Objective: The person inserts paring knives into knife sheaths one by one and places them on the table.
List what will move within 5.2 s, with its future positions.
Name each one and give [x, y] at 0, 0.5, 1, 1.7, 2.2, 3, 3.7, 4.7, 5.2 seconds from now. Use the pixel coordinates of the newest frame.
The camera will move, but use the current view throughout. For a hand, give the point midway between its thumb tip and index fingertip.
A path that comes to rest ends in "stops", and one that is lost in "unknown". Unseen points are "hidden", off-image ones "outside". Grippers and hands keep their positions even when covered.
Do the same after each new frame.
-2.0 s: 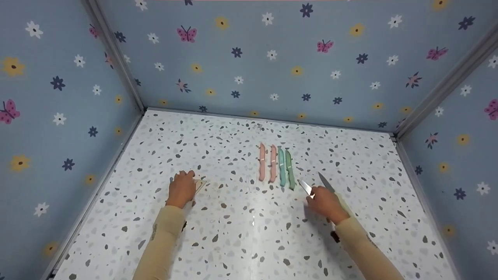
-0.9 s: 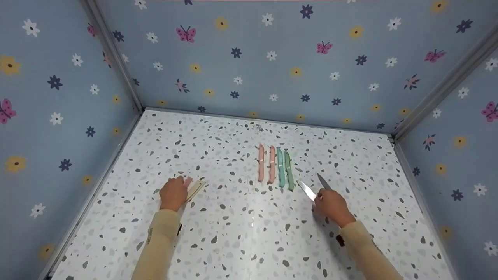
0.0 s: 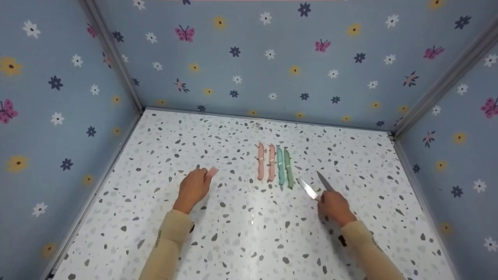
pink-handled paring knife: [317, 198] [317, 197] [318, 191] [305, 194] [298, 194] [295, 194] [295, 195] [293, 198] [292, 199]
pink knife sheath: [210, 174] [226, 178] [232, 178] [248, 183] [257, 188] [257, 191] [257, 191] [259, 195] [262, 198]
left hand: [204, 175] [219, 178] [226, 177] [242, 182] [250, 187] [250, 189] [249, 189] [250, 192] [252, 194]
right hand: [315, 198] [313, 198] [313, 190] [302, 192] [295, 192] [292, 192] [290, 192] [288, 195] [287, 197]

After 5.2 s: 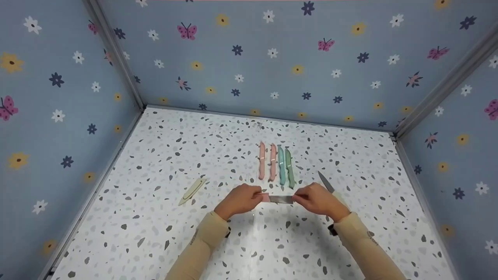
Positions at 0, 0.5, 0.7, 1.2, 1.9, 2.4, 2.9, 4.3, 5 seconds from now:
pink-handled paring knife: [293, 199] [292, 200] [291, 201] [291, 201] [286, 200] [284, 199] [282, 198] [290, 197] [305, 187]
pink knife sheath: [263, 198] [265, 199] [268, 200] [269, 201] [270, 201] [271, 199] [271, 198] [273, 198] [291, 181]
left hand: [253, 194] [256, 196] [258, 197] [259, 198] [260, 197] [261, 196] [261, 195] [254, 196] [235, 196]
right hand: [288, 197] [286, 198] [284, 198] [285, 198] [281, 197] [280, 196] [277, 195] [283, 195] [299, 184]

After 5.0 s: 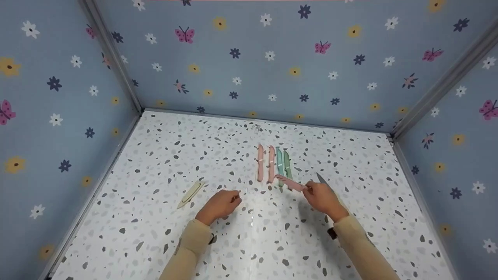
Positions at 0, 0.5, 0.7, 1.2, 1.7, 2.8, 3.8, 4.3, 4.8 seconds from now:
pink-handled paring knife: [303, 189] [313, 184] [313, 183] [311, 181] [303, 181] [296, 174] stops
pink knife sheath: [289, 183] [302, 174] [302, 173] [302, 172] [298, 169] [294, 163] stops
cream knife sheath: [191, 194] [191, 194] [191, 194] [191, 194] [191, 194] [191, 194] [191, 194] [194, 188] [198, 184]
left hand: [234, 198] [224, 199] [224, 200] [226, 200] [226, 199] [226, 199] [215, 189] [201, 182] [190, 181]
right hand: [298, 186] [307, 181] [307, 180] [306, 180] [298, 181] [292, 175] [299, 185] [305, 195] [309, 195]

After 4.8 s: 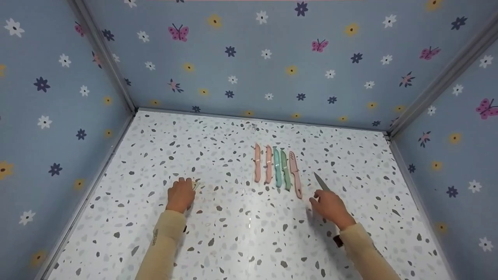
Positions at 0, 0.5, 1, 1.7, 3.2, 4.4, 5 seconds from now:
cream-handled paring knife: [329, 191] [329, 191] [331, 195] [331, 195] [320, 187] [297, 195] [296, 196]
cream knife sheath: [194, 186] [194, 186] [199, 185] [209, 185] [232, 185] [254, 192] [255, 193]
left hand: [186, 183] [187, 186] [193, 184] [204, 186] [227, 187] [247, 193] [247, 195]
right hand: [306, 195] [313, 194] [324, 190] [329, 198] [314, 187] [292, 194] [292, 194]

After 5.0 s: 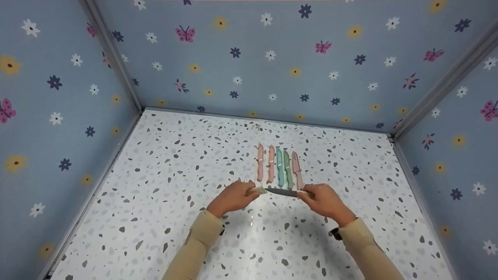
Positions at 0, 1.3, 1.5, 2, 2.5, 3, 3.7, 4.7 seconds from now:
cream-handled paring knife: [298, 194] [294, 199] [292, 200] [289, 200] [287, 200] [285, 200] [281, 199] [280, 197]
cream knife sheath: [258, 191] [262, 198] [264, 199] [265, 200] [266, 200] [267, 199] [269, 199] [271, 197]
left hand: [249, 192] [253, 198] [254, 198] [256, 199] [257, 199] [260, 199] [262, 199] [265, 197]
right hand: [294, 193] [290, 197] [288, 198] [286, 198] [285, 198] [282, 198] [278, 198] [278, 196]

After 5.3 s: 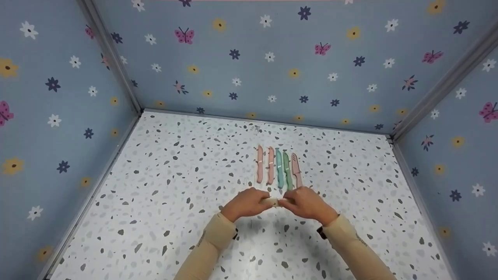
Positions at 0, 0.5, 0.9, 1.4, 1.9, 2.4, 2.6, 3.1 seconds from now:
cream-handled paring knife: [279, 202] [289, 200] [297, 195] [315, 186] [329, 186] [326, 183] [321, 182] [317, 181]
cream knife sheath: [269, 202] [272, 199] [278, 192] [300, 176] [320, 173] [320, 171] [317, 171] [314, 169]
left hand: [263, 201] [253, 198] [236, 196] [225, 199] stops
right hand: [277, 201] [285, 198] [291, 192] [309, 187] [323, 184] [320, 184] [317, 185] [312, 180]

